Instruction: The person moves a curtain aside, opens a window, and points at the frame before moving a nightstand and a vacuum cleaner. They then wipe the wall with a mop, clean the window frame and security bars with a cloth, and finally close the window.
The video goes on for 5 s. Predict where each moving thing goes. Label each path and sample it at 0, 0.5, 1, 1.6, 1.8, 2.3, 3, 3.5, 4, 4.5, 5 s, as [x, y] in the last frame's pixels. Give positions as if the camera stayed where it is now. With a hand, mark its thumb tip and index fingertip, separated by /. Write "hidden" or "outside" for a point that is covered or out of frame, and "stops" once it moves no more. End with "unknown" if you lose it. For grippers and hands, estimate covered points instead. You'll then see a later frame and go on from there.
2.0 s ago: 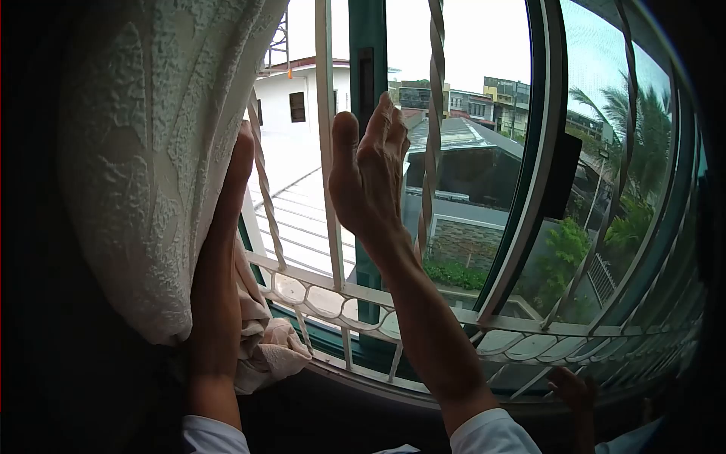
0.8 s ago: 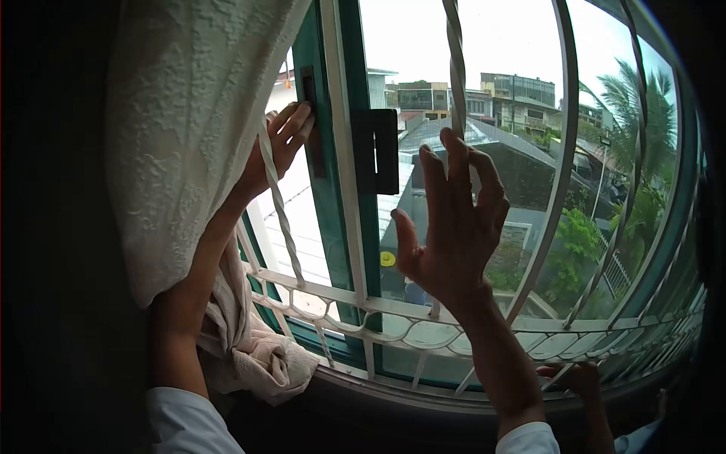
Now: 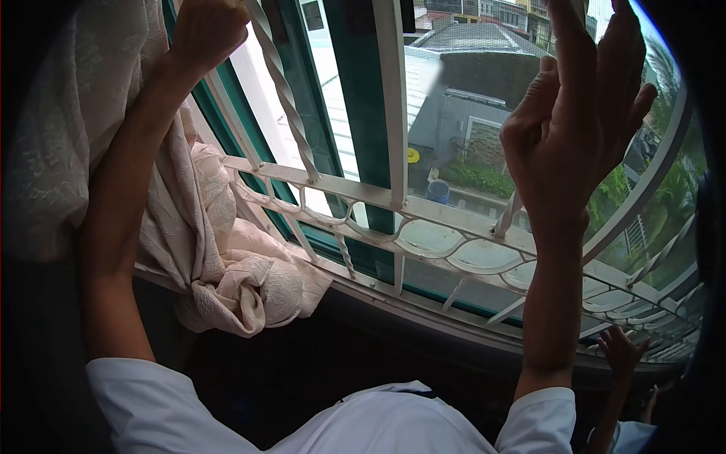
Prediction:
green-framed sliding window pane: [420, 68] [404, 54] [437, 61] [565, 122] stops
sliding window screen with black handle: [499, 85] [499, 85] [509, 61] [571, 122] [577, 130] [457, 71] [459, 69] [583, 137] stops
left hand: [247, 2]/outside [224, 11]/outside [187, 9]/outside [332, 26]/outside [308, 19]/outside [179, 41]/[175, 20] [218, 58]/[229, 29] [192, 78]/[180, 72] [218, 73]/[211, 60] [180, 62]/[186, 40] [165, 74]/[164, 52]
right hand: [579, 58]/outside [560, 52]/outside [333, 12]/outside outside outside [366, 3]/outside [378, 12]/outside [526, 65]/[588, 9] unknown

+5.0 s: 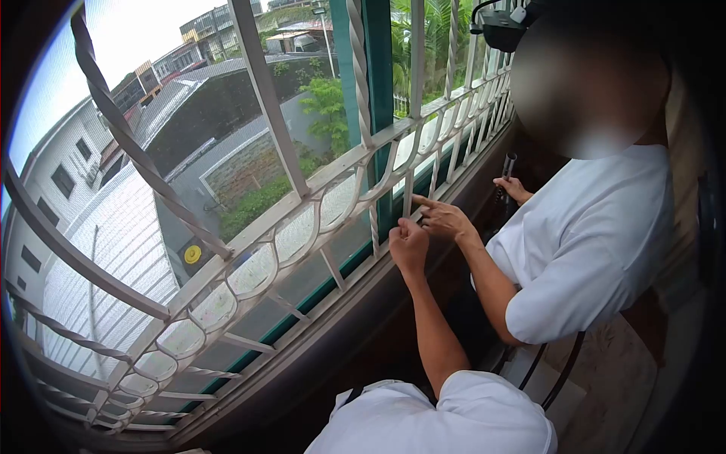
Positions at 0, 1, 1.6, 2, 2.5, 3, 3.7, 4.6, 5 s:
right hand: [394, 228]/[401, 213] [413, 210]/[420, 199] [348, 167]/[355, 149] [324, 196]/[333, 183] [295, 171]/[312, 142] [295, 186]/[299, 154] [296, 184]/[298, 157] [296, 191]/[295, 160] [296, 191]/[298, 159]

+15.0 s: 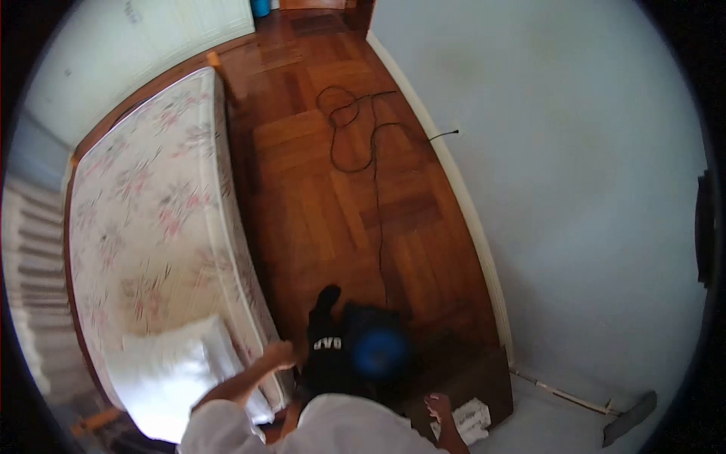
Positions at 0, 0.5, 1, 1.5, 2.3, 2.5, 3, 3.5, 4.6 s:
flat mop with gray pad: [573, 398] [573, 398] [573, 398] [573, 398] [573, 398] [573, 398] [573, 398] [593, 397] [593, 379]
left hand: [291, 351]/[288, 347] [270, 308]/[268, 309] [281, 235]/[280, 236] [266, 166]/[262, 166] [427, 154]/[426, 150] [502, 242]/[502, 240] unknown
right hand: [427, 390]/[428, 394] [424, 297]/[430, 294] [389, 432]/[393, 433] [370, 282]/[370, 280] [327, 281]/[324, 278] [376, 314]/[370, 315] unknown

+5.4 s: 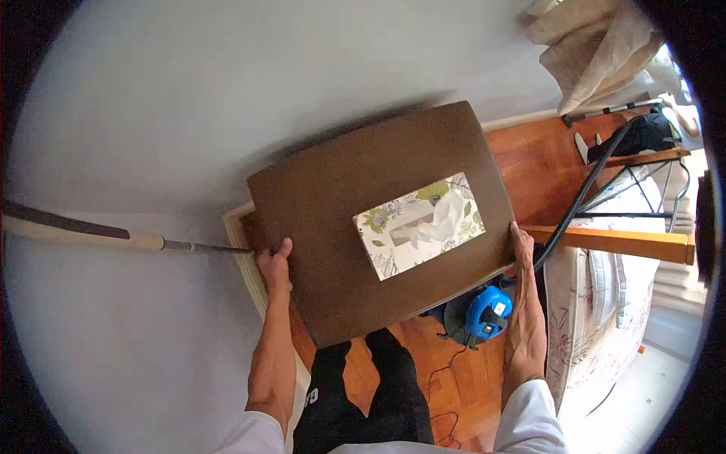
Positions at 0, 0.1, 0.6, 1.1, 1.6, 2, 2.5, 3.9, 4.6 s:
flat mop with gray pad: [74, 229] [74, 229] [74, 229] [173, 107] [106, 142] [112, 136] [90, 152] [93, 191] [93, 191]
dark brown nightstand: [380, 225] [384, 222] [370, 223] [370, 223] [370, 223] [370, 223] [370, 223] [367, 223] [397, 224]
left hand: [288, 236]/[276, 238] [288, 235]/[276, 236] [259, 195]/[223, 180] [194, 198]/[181, 206] [147, 211]/[142, 208] [155, 201]/[149, 197] [152, 199]/[151, 189] [280, 247]/[263, 246] [300, 306]/[288, 298]
right hand: [513, 217]/[509, 228] [512, 219]/[507, 230] [482, 166]/[499, 144] [47, 148]/[63, 111] [29, 221]/[29, 161] [36, 204]/[43, 110] [36, 217]/[34, 150] [493, 187]/[490, 200] [532, 345]/[534, 348]

